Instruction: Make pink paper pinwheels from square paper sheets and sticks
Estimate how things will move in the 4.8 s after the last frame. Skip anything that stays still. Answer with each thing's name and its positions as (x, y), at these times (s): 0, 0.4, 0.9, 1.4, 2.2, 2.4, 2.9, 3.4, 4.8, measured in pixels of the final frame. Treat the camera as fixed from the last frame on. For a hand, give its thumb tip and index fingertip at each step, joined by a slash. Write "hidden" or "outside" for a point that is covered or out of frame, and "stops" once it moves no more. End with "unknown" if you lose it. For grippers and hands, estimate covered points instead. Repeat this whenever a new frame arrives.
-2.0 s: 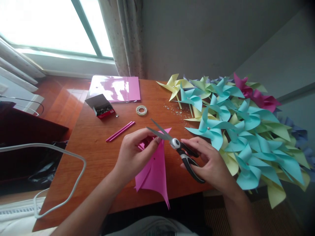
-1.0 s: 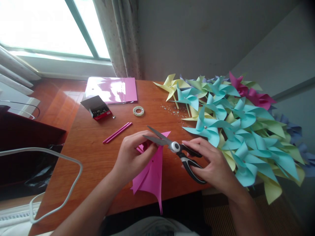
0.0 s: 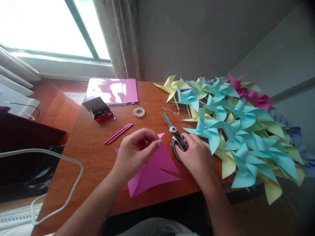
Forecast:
pink square paper sheet with diagonal cuts: (149, 165) (148, 164) (149, 165) (154, 168) (153, 168) (152, 167) (159, 160) (167, 151) (153, 157)
left hand: (163, 141)/(157, 144) (161, 140)/(156, 143) (163, 142)/(161, 139) (161, 144)/(163, 142) (164, 144)/(162, 146) (166, 145)/(162, 147) (154, 135)/(155, 139) (153, 132)/(152, 131) (158, 138)/(156, 137)
right hand: (177, 142)/(179, 137) (178, 143)/(180, 135) (177, 144)/(174, 138) (168, 149)/(164, 146) (169, 151)/(163, 150) (167, 149)/(165, 148) (181, 139)/(180, 141) (196, 139)/(196, 139) (184, 143)/(182, 143)

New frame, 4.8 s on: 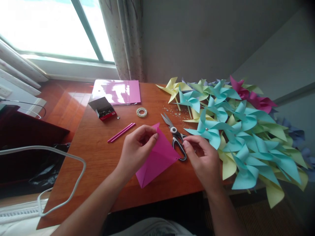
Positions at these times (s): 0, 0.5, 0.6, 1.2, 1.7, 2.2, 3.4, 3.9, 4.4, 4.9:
left hand: (160, 136)/(157, 136) (161, 138)/(160, 140) (161, 138)/(160, 140) (162, 135)/(161, 138) (163, 139)/(162, 140) (161, 135)/(161, 142) stops
right hand: (185, 143)/(183, 142) (162, 135)/(159, 135) (162, 137)/(158, 137) (166, 141)/(157, 138) (166, 140)/(161, 138) (167, 141)/(160, 140) (164, 139)/(162, 139) (164, 138)/(162, 138) (164, 139)/(162, 139) (165, 140)/(163, 141)

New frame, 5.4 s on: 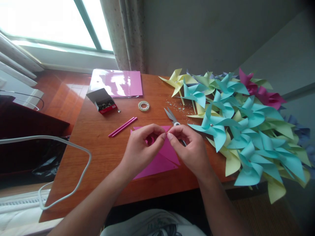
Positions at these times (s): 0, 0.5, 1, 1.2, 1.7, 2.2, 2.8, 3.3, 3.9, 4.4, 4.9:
black and white scissors: (177, 125) (177, 125) (177, 125) (177, 125) (177, 125) (177, 125) (177, 125) (177, 125) (179, 128) (185, 129) (180, 142)
pink square paper sheet with diagonal cuts: (157, 152) (157, 154) (157, 155) (157, 155) (158, 156) (157, 157) (159, 163) (158, 161) stops
right hand: (169, 135)/(168, 136) (170, 136)/(169, 138) (171, 137)/(166, 136) (170, 136)/(168, 132) (171, 136)/(167, 136) (170, 139)/(162, 134) (173, 135)/(168, 136) (171, 134)/(169, 137) (183, 143)/(187, 131) (188, 148)/(192, 129) (183, 157)/(184, 136)

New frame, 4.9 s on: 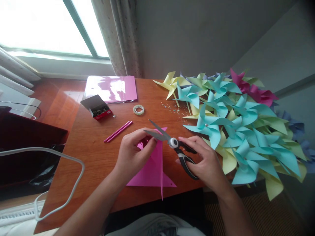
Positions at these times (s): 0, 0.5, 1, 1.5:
black and white scissors: (174, 144) (175, 144) (183, 138) (176, 129)
right hand: (178, 159)/(178, 138) (179, 156)/(178, 138) (181, 155)/(182, 137) (174, 143)/(176, 133)

